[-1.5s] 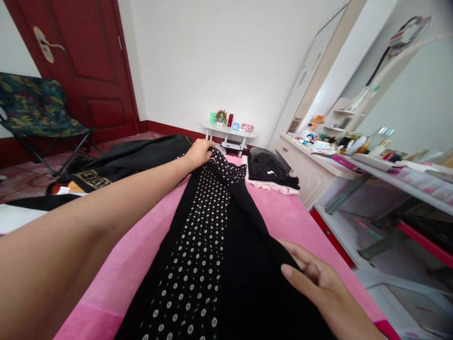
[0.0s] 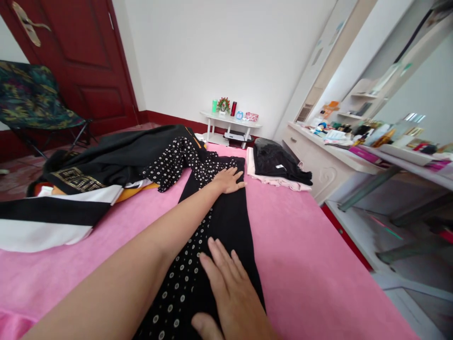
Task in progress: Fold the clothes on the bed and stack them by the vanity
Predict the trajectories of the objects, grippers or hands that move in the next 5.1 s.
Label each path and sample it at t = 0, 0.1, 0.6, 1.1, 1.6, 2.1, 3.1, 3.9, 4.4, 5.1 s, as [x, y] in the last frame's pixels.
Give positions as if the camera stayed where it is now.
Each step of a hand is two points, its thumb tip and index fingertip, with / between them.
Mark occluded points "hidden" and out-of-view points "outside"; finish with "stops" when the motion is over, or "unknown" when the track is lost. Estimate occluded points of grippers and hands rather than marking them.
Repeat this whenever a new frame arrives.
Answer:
black top with polka-dot sleeves: [221, 225] [217, 229] [197, 271] [209, 256] [207, 246] [206, 233] [202, 245] [202, 239] [202, 255] [215, 233]
left hand: [248, 184]/[242, 173] [246, 184]/[241, 173] [231, 235]/[229, 204] [230, 233]/[226, 203] [218, 218]/[221, 202] [167, 164]/[161, 158] [138, 151]/[152, 156] [145, 211]/[140, 203] [197, 252]/[197, 230] [217, 195]/[220, 191]
right hand: [195, 319]/[199, 259] [204, 314]/[209, 256] outside [238, 202]/[241, 202] [223, 188]/[226, 179] stops

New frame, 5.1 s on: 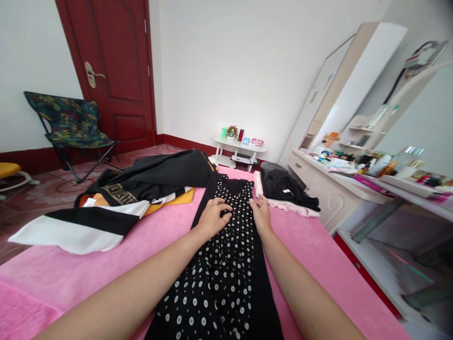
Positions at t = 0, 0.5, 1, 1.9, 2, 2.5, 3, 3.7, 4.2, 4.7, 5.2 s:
black top with polka-dot sleeves: [226, 253] [224, 244] [224, 262] [214, 292] [215, 294] [221, 275] [223, 284] [220, 288] [221, 296] [221, 290] [224, 292]
left hand: [230, 215]/[232, 211] [221, 210]/[227, 204] [222, 211]/[227, 206] outside/[194, 312] outside outside [194, 338]/[216, 337] [180, 288]/[203, 292] outside outside outside/[220, 252]
right hand: [253, 199]/[260, 193] [244, 185]/[245, 188] [242, 202]/[243, 192] [251, 316]/[234, 320] [260, 329]/[243, 335] outside [266, 308]/[253, 332] [267, 285]/[244, 278] outside outside [246, 295]/[246, 271]

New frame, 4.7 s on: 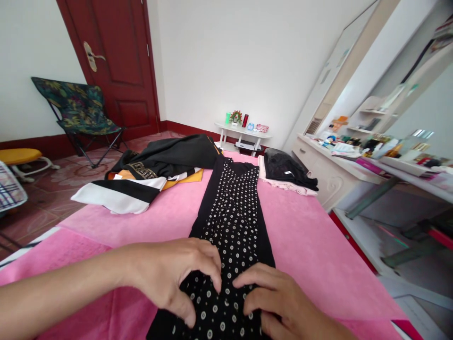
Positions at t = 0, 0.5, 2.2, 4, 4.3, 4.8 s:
black top with polka-dot sleeves: [232, 231] [234, 236] [242, 196] [237, 204] stops
left hand: outside/[227, 303] [234, 268]/[230, 211] [217, 182]/[214, 182] [233, 182]/[229, 176] [229, 179]/[224, 171] [221, 178]/[215, 168]
right hand: [265, 315]/[245, 325] [251, 237]/[250, 225] [266, 178]/[263, 178] [254, 171]/[254, 174] [243, 169]/[249, 161] [243, 174]/[250, 173]

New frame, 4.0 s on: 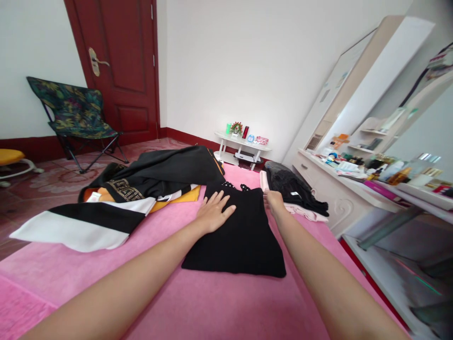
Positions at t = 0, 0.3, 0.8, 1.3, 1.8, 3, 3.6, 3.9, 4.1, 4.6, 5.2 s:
black top with polka-dot sleeves: [237, 232] [235, 232] [234, 233] [253, 171] [240, 225] [241, 227] [238, 228] stops
left hand: [234, 207]/[229, 197] [230, 202]/[224, 191] [220, 199]/[213, 187] [238, 157]/[226, 125] [195, 236]/[217, 229] [225, 201]/[223, 195] [218, 202]/[222, 197] [216, 202]/[220, 203] [214, 206]/[219, 205] [226, 193]/[229, 189] [215, 198]/[220, 198]
right hand: [257, 191]/[258, 195] [246, 190]/[252, 181] [245, 195]/[252, 192] [283, 154]/[292, 146] [278, 274]/[259, 252] [265, 219]/[261, 227] [263, 205]/[258, 201] [269, 209]/[265, 203] [270, 211]/[266, 205] [262, 208]/[260, 202] [268, 208]/[261, 206]

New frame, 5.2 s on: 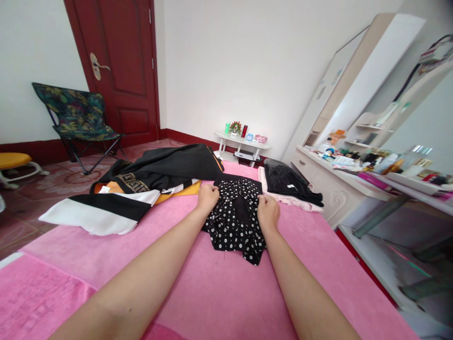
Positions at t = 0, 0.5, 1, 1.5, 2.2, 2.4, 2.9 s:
left hand: [215, 191]/[220, 191] [230, 193]/[232, 187] [220, 198]/[221, 191] [230, 235]/[227, 226] [210, 213]/[208, 198] [224, 245]/[224, 212] [215, 216]/[219, 217]
right hand: [264, 198]/[258, 197] [256, 199]/[253, 192] [255, 207]/[258, 200] [262, 212]/[261, 203] [274, 208]/[268, 207] [264, 214]/[260, 213] [258, 231]/[266, 243]

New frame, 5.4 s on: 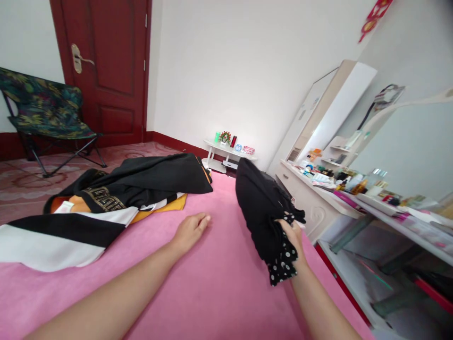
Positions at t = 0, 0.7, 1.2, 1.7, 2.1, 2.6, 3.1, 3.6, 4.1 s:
black garment with gold patterned trim: [142, 180] [142, 180] [142, 180] [142, 180] [142, 180] [142, 180] [142, 180] [142, 180] [153, 178]
left hand: [209, 217]/[210, 223] [211, 225]/[214, 227] [211, 226]/[215, 228] [210, 226]/[214, 228] [211, 228]/[214, 229] [210, 231]/[214, 232] [210, 233]/[215, 233] [113, 173]/[108, 160] [122, 133]/[112, 135]

